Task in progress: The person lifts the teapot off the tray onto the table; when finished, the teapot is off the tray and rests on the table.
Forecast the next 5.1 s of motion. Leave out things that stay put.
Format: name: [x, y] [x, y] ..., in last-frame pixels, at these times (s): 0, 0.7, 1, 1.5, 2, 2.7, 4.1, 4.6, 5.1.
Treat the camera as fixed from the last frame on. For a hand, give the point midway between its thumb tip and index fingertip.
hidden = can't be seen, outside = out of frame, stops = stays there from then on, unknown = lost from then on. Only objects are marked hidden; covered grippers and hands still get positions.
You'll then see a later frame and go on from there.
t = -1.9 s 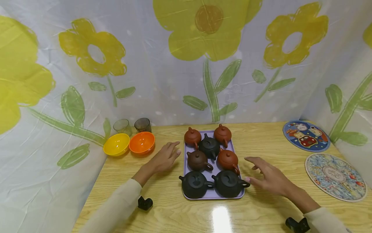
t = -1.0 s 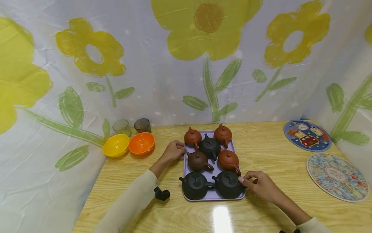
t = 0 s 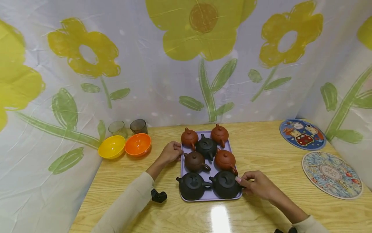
black clay teapot: [226, 184] [227, 184] [230, 182] [240, 161] [244, 142] [243, 132] [240, 130] stops
right hand: [232, 182] [235, 182] [239, 179] [249, 159] [251, 141] [248, 130] [252, 124] [241, 147] [231, 168]

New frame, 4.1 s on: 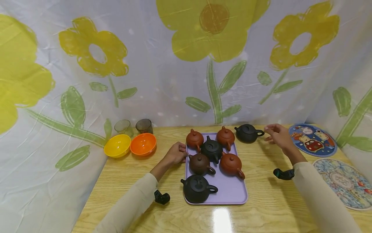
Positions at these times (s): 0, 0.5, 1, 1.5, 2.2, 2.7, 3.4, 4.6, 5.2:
red clay teapot: [231, 164] [231, 164] [231, 164] [231, 164] [231, 166] [233, 167] [234, 168] [244, 160] [250, 151]
right hand: [259, 127] [248, 150] [237, 171] [232, 172] [234, 174] [236, 172] [239, 171] [251, 160] [256, 151]

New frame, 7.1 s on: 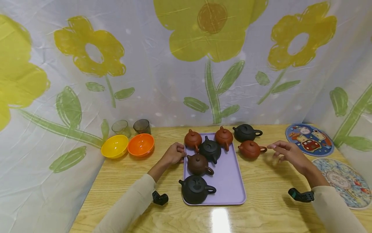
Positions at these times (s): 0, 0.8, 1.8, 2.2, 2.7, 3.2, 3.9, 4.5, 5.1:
black teapot with decorated lid: [195, 189] [195, 189] [195, 189] [196, 189] [198, 189] [212, 186] [236, 184] [251, 178] [257, 174]
right hand: [264, 146] [225, 177] [205, 188] [205, 189] [207, 188] [223, 184] [247, 181] [261, 176] [267, 172]

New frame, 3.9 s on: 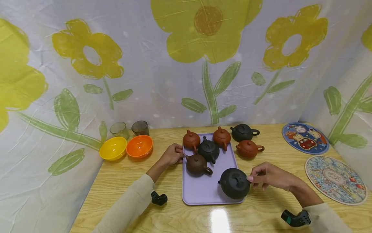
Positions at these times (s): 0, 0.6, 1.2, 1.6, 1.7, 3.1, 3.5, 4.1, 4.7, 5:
black teapot with decorated lid: [235, 183] [249, 177] [255, 173] stops
right hand: [245, 180] [259, 174] [265, 170] [265, 169] [265, 169] [229, 168] [213, 171] [203, 170] stops

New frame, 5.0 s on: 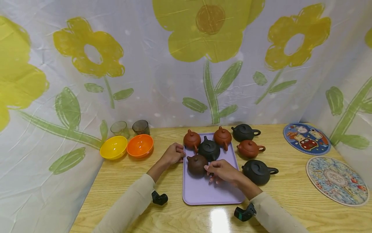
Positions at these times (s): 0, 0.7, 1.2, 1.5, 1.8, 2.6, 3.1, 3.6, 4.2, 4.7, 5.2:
dark brown clay teapot: [198, 166] [202, 171] [212, 183] [228, 189] [237, 193] [259, 199] [262, 199] stops
right hand: [202, 170] [208, 176] [222, 187] [239, 193] [249, 196] [271, 199] [274, 198] unknown

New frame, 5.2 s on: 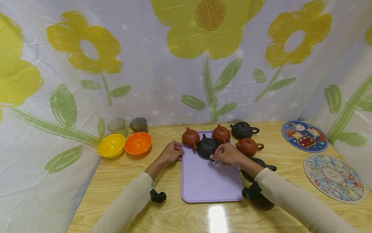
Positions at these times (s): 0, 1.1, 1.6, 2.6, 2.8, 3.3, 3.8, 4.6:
small black clay teapot: [207, 148] [208, 149] [214, 150] [254, 135] [261, 133] [271, 134] [270, 139] [271, 140]
right hand: [208, 156] [210, 154] [218, 153] [261, 137] [267, 135] [276, 132] [275, 139] [276, 139]

